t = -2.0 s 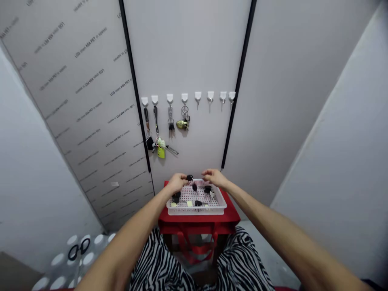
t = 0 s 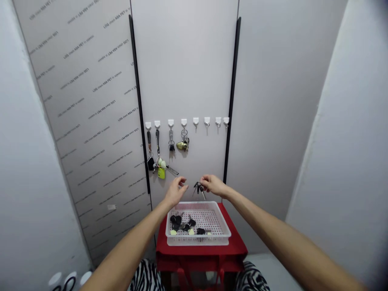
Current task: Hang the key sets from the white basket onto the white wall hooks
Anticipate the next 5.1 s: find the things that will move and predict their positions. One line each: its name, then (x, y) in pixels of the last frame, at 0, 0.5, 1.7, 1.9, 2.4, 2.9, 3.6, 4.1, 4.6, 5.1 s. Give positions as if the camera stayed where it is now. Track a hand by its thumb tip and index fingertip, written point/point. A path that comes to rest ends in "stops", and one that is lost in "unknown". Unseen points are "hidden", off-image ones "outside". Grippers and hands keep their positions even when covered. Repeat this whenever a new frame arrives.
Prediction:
bunch of small black keys: (199, 188) (198, 137) stops
bunch of large black-headed keys: (176, 221) (176, 221) (179, 223) (178, 216) (185, 199) (197, 179) (209, 132) (208, 137) stops
black keys on metal ring: (189, 225) (189, 225) (186, 227) (192, 223) (202, 216) (192, 225) (192, 225) (192, 225) (194, 227) (197, 224)
left hand: (187, 187)/(187, 182) (195, 146)/(194, 137) (175, 220)/(179, 221) (176, 210)/(179, 208) (187, 193)/(187, 188) (198, 170)/(197, 167) (198, 160)/(199, 156) (199, 188)/(201, 185) (189, 232)/(190, 225) (188, 226)/(192, 222)
right hand: (199, 183)/(201, 185) (200, 131)/(199, 134) (190, 229)/(188, 230) (192, 217)/(191, 220) (198, 196)/(197, 197) (199, 176)/(195, 176) (208, 126)/(207, 129) (208, 143)/(209, 141) (200, 234)/(197, 226) (197, 217)/(195, 220)

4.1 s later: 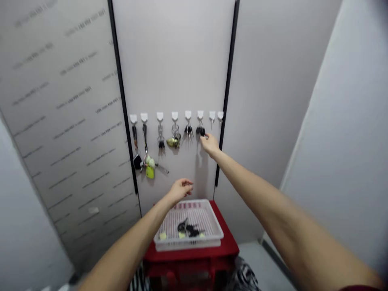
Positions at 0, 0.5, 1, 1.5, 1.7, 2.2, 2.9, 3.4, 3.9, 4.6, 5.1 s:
black keys on metal ring: (182, 227) (185, 230) (188, 226) (188, 195) (192, 184) (212, 131) stops
small black key set: (194, 233) (194, 233) (194, 233) (194, 233) (194, 233) (194, 233) (194, 233) (189, 224) (188, 203) (210, 164) (224, 126)
left hand: (191, 188)/(193, 185) (179, 235)/(181, 227) (178, 229)/(183, 224) (184, 197)/(185, 196) (189, 189)/(190, 184) (209, 147)/(206, 137) (192, 216)/(195, 208) (184, 225)/(185, 228) (186, 200)/(186, 202) (184, 231)/(178, 236) (187, 194)/(187, 195)
right hand: (201, 139)/(202, 136) (191, 236)/(189, 228) (189, 218)/(186, 222) (190, 188)/(191, 189) (195, 175)/(196, 177) (216, 123)/(216, 123) (204, 175)/(201, 171) (192, 225)/(194, 228) (190, 201)/(188, 201) (209, 161)/(212, 164) (224, 121)/(225, 125)

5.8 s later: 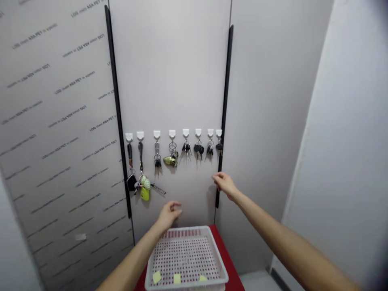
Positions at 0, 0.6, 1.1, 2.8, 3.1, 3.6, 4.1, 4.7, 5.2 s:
black car key fob with brown strap: (131, 178) (131, 178) (130, 160) (163, 234) (169, 232) (161, 250) (162, 259) stops
keychain with green charm and neon tag: (145, 188) (145, 188) (145, 189) (173, 236) (172, 248) (175, 238) stops
black keys on silver clip: (158, 162) (158, 162) (158, 162) hidden hidden (158, 138) (173, 207) (191, 232) (191, 232)
key set with brass charm: (170, 160) (170, 160) (170, 160) (170, 160) (170, 160) (170, 160) (170, 160) (175, 159) (173, 150)
bunch of small black keys: (186, 149) (186, 149) (186, 149) (186, 149) (186, 149) (186, 149) (186, 149) (189, 145) (191, 128)
left hand: (182, 211)/(181, 206) (176, 172)/(159, 148) (142, 168)/(128, 162) (166, 218)/(166, 221) (163, 248)/(164, 248) (164, 246)/(170, 240) (157, 208)/(158, 208) (170, 153)/(171, 154) (168, 135)/(169, 136)
right hand: (213, 177)/(212, 177) (186, 173)/(196, 147) (159, 162)/(160, 157) unknown

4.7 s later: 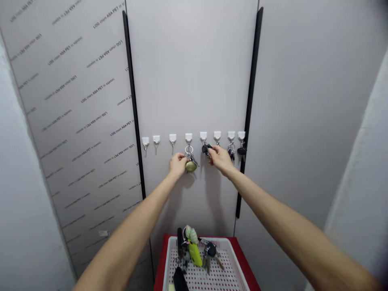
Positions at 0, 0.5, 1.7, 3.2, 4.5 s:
key set with brass charm: (191, 164) (189, 155) (190, 157) (183, 165) (180, 178)
bunch of small black keys: (207, 150) (210, 132) (200, 229) (201, 277) (201, 277)
left hand: (187, 159)/(188, 159) (185, 140)/(186, 141) (185, 137)/(187, 139) (186, 150)/(186, 151) (185, 160)/(186, 159)
right hand: (207, 150)/(205, 150) (215, 125)/(211, 128) (204, 211)/(203, 217) (198, 153)/(195, 149) (198, 155)/(195, 157)

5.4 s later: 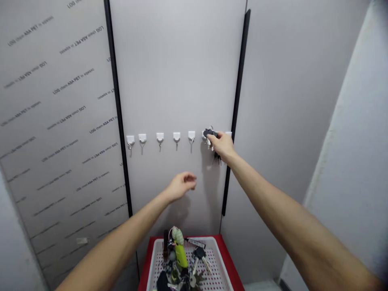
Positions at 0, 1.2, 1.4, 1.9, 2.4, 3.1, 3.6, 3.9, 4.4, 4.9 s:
keychain with green charm and neon tag: (179, 248) (179, 248) (179, 248) (179, 248) (179, 248) (179, 248) (179, 248) (177, 248) (173, 233) (169, 213)
bunch of large black-headed keys: (210, 135) (219, 172) (203, 235) (199, 269) stops
black keys on metal ring: (217, 154) (224, 157) (205, 220) hidden hidden hidden hidden hidden hidden hidden
small black key set: (228, 151) (228, 151) (228, 151) (226, 151) (221, 193) (211, 283) stops
left hand: (195, 184)/(197, 181) (223, 175)/(224, 171) (207, 233)/(209, 228) (191, 279)/(197, 272) (183, 260)/(185, 257) (178, 199)/(182, 220) (179, 196)/(183, 220) (175, 226)/(174, 227) (175, 220)/(176, 222) (164, 199)/(165, 200)
right hand: (207, 136)/(207, 141) (220, 165)/(218, 164) (207, 215)/(205, 214) (222, 153)/(225, 156) unknown

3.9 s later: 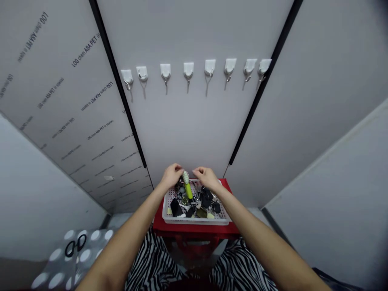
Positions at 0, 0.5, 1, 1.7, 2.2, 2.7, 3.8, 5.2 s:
black car key fob with brown strap: (176, 207) (176, 207) (176, 207) (176, 207) (176, 207) (176, 207) (175, 206) (141, 122)
keychain with green charm and neon tag: (187, 185) (184, 174) (180, 157) (125, 105) (133, 112) (133, 112) (133, 112) (131, 107)
left hand: (186, 169)/(185, 171) (186, 164)/(187, 166) (174, 144)/(175, 145) (115, 81)/(119, 82) (111, 102)/(117, 99) (173, 189)/(177, 186) (165, 184)/(170, 177) (134, 113)/(134, 109)
right hand: (192, 170)/(193, 175) (190, 167)/(189, 171) (182, 143)/(182, 148) (128, 86)/(127, 89) (141, 101)/(139, 102) (191, 190)/(187, 190) (170, 190)/(168, 192) (137, 84)/(132, 81)

